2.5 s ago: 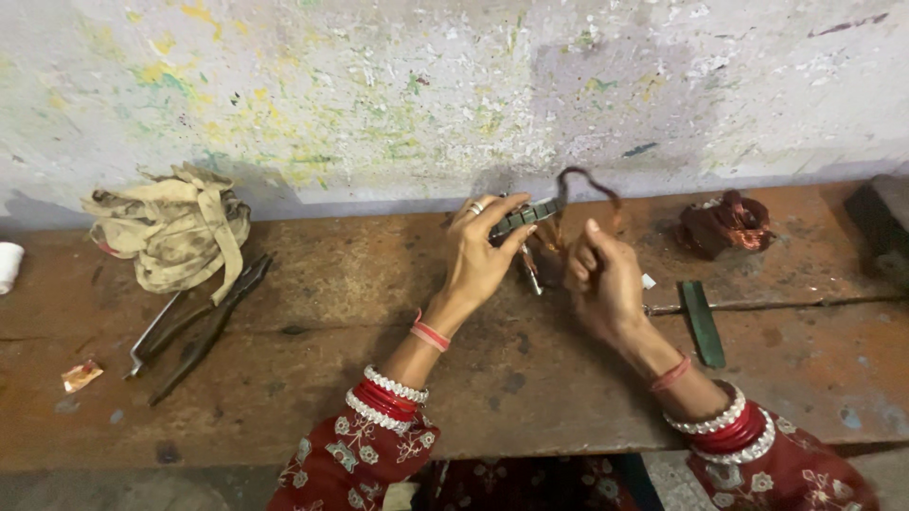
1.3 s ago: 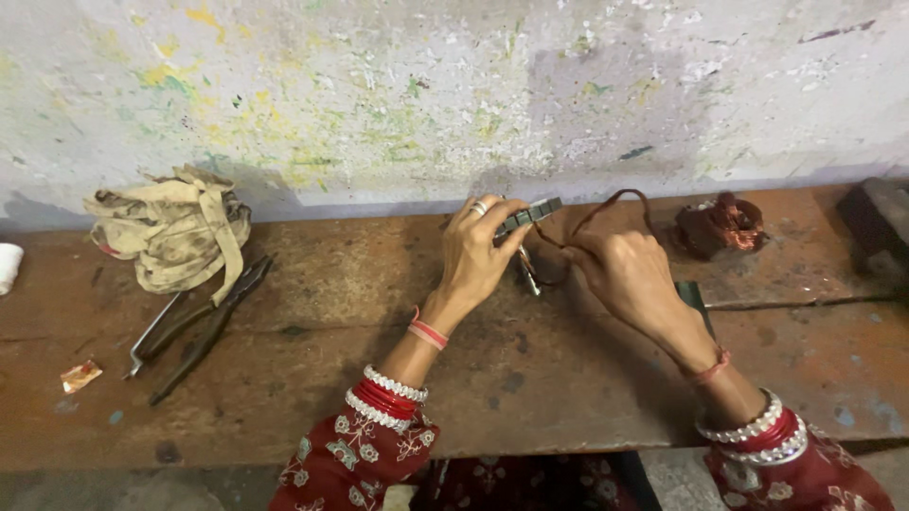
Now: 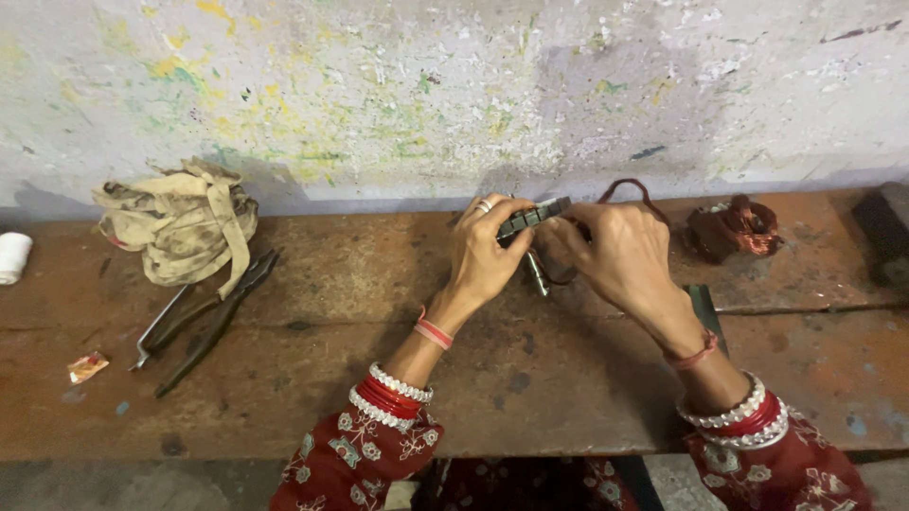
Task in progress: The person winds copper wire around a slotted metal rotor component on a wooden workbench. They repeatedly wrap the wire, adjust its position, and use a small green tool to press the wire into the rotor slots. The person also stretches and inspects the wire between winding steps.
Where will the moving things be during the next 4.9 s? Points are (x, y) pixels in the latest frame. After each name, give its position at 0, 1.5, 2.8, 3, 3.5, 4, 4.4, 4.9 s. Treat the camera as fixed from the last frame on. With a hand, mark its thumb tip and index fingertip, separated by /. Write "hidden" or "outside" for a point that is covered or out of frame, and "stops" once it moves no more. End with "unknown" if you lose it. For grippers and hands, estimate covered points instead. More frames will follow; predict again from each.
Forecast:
loop of copper wire: (599, 224) (603, 219) (566, 204) (562, 197) (575, 196) (582, 205) stops
left hand: (527, 230)/(527, 207) (524, 233)/(530, 211) (518, 210)/(518, 205) (517, 206)/(522, 203) (513, 203)/(518, 197) (509, 201)/(516, 195) (509, 199)/(515, 193) (517, 203)/(521, 195)
right hand: (557, 226)/(568, 222) (555, 227)/(556, 224) (550, 190)/(558, 187) (560, 198)/(576, 182) (526, 253)/(534, 241) (524, 258)/(531, 252) (521, 256)/(527, 247) (527, 257)/(540, 256)

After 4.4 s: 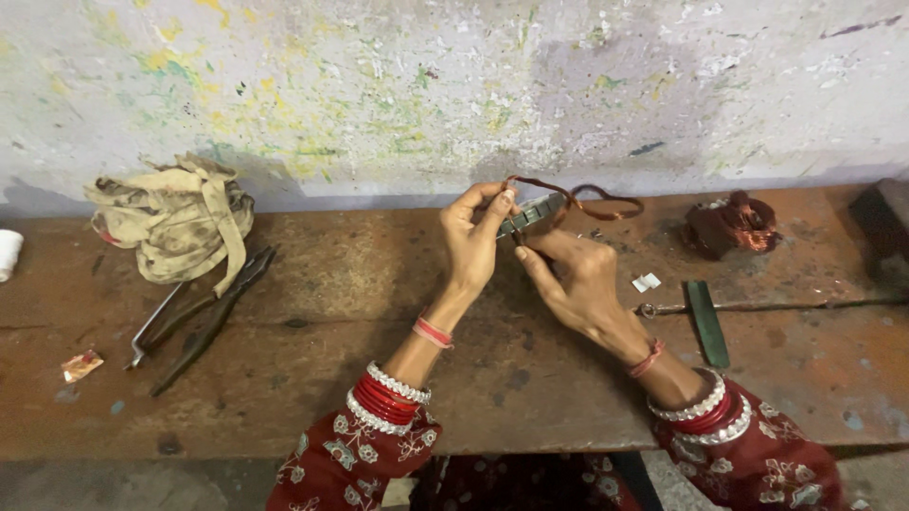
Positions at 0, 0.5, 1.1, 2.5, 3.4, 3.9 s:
slotted metal rotor with shaft: (524, 219) (528, 219) (523, 218) (487, 259) (477, 297) (477, 297)
loop of copper wire: (574, 203) (575, 203) (572, 205) (553, 247) (543, 226) (528, 219)
left hand: (508, 196)/(515, 190) (517, 200)/(520, 192) (521, 200)/(528, 195) (502, 191)/(518, 184) (489, 179)/(507, 194) (464, 170)/(482, 181)
right hand: (521, 253)/(526, 244) (526, 254)/(539, 253) (569, 204)/(607, 159) (586, 200)/(591, 203) (630, 148)/(594, 140) (555, 216)/(545, 190)

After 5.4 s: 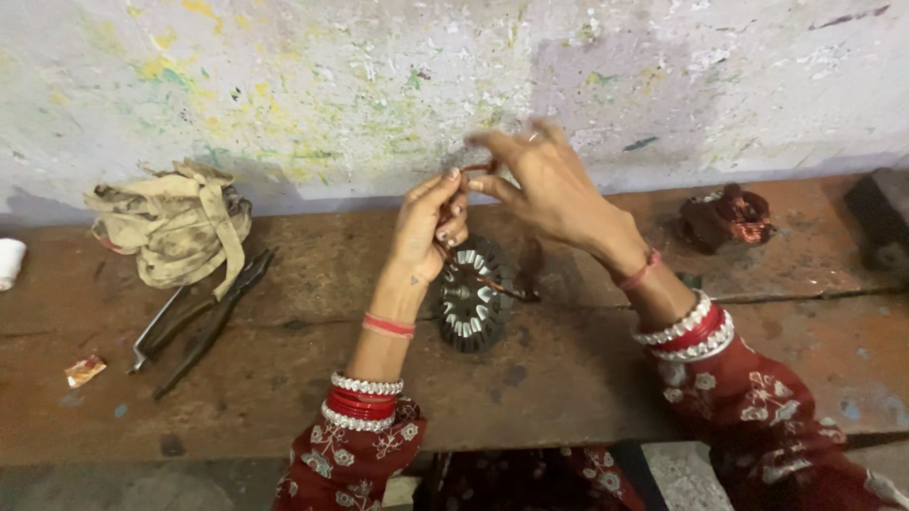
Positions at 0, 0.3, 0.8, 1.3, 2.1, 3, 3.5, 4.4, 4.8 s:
loop of copper wire: (500, 227) (500, 232) (512, 220) (518, 210) (529, 220) (501, 206) (487, 192) (593, 150) (575, 151)
left hand: (449, 174)/(463, 188) (421, 165)/(436, 179) (409, 168)/(418, 179) (412, 177)/(421, 187) (434, 195)/(462, 186) (479, 191)/(489, 199) (457, 176)/(477, 167) (493, 201)/(508, 208) (470, 187)/(486, 198)
right hand: (478, 183)/(473, 139) (515, 179)/(528, 206) (593, 152)/(599, 186) (621, 153)/(612, 167) (610, 170)/(611, 172) (645, 162)/(647, 134) (533, 242)/(527, 233) (695, 139)/(678, 154) (684, 145)/(670, 160)

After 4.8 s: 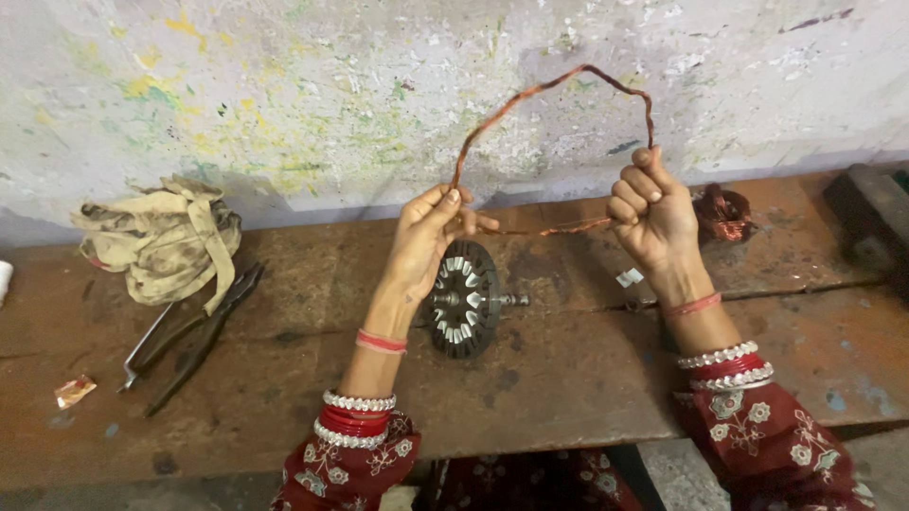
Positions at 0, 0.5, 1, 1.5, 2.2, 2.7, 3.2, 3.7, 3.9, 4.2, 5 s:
loop of copper wire: (557, 156) (532, 163) (522, 177) (447, 113) (300, 253) (381, 124) (399, 147) (302, 146) (424, 81) (470, 83) (510, 96)
left hand: (456, 194)/(472, 204) (429, 185)/(447, 192) (413, 184)/(432, 188) (362, 176)/(367, 175) (160, 256)/(175, 256) (257, 149)/(263, 143) (251, 175)/(261, 169) (186, 221)/(185, 211) (291, 137)/(301, 126) (356, 101)/(365, 93) (409, 121)/(423, 118)
right hand: (663, 147)/(650, 162) (649, 149)/(617, 173) (643, 156)/(624, 174) (618, 161)/(564, 165) (532, 240)/(518, 242) (482, 251)/(468, 251) (528, 245)/(518, 252) (498, 248)/(472, 216) (488, 244)/(462, 231) (482, 235)/(468, 243) (569, 193)/(618, 143)

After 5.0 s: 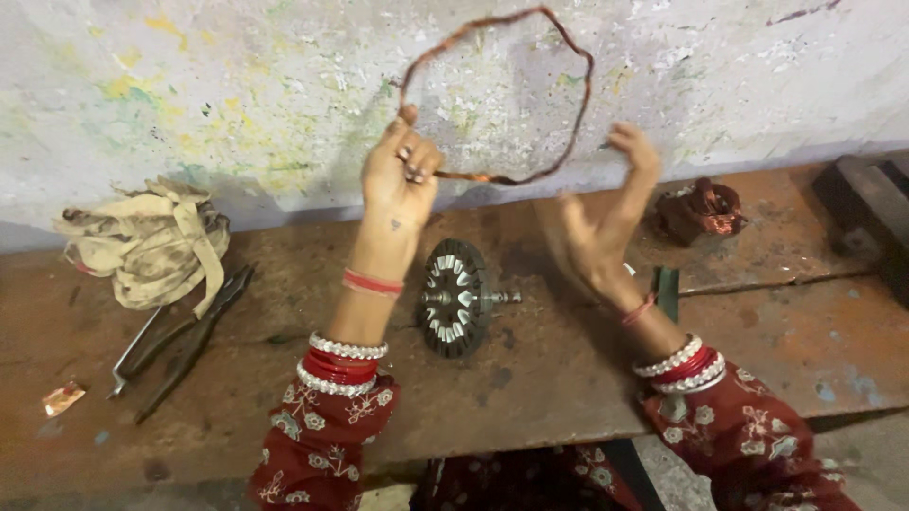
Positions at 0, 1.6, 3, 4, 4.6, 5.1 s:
slotted metal rotor with shaft: (454, 298) (456, 297) (496, 241) stops
loop of copper wire: (494, 97) (684, 487) stops
left hand: (398, 120)/(412, 116) (466, 277)/(485, 262) (498, 224)/(500, 208) (491, 216)/(494, 206) (474, 257)/(478, 223) (486, 269)/(488, 233)
right hand: (559, 191)/(607, 140) (679, 327)/(690, 301) (513, 221)/(514, 192) (530, 218)/(521, 211) (525, 254)/(519, 228) (530, 271)/(522, 234)

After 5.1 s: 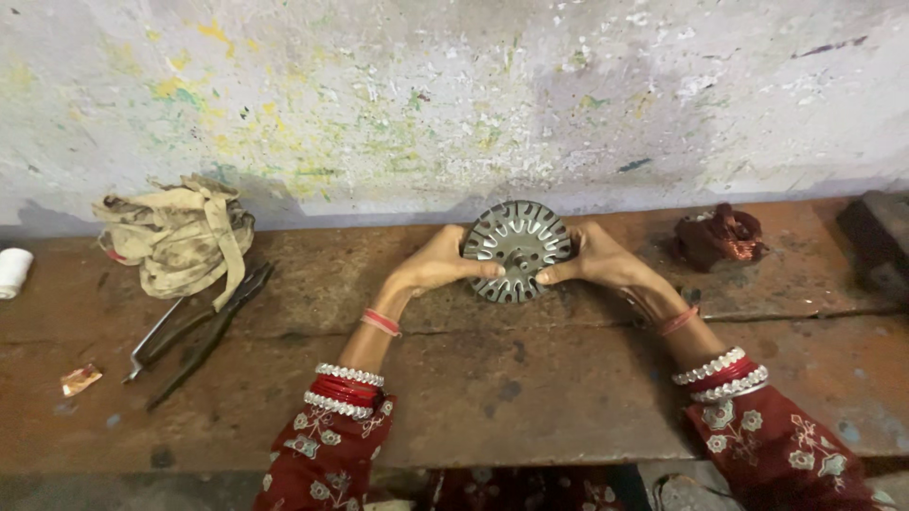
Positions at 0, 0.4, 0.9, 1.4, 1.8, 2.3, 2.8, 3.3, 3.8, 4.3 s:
left hand: (499, 280)/(504, 244) (503, 248)/(505, 236) (505, 257)/(508, 234) (494, 282)/(503, 243) (495, 281)/(501, 251) (495, 289)/(496, 258) (495, 287)/(499, 259) (493, 265)/(495, 248) (489, 261)/(492, 242) (499, 244)/(499, 233)

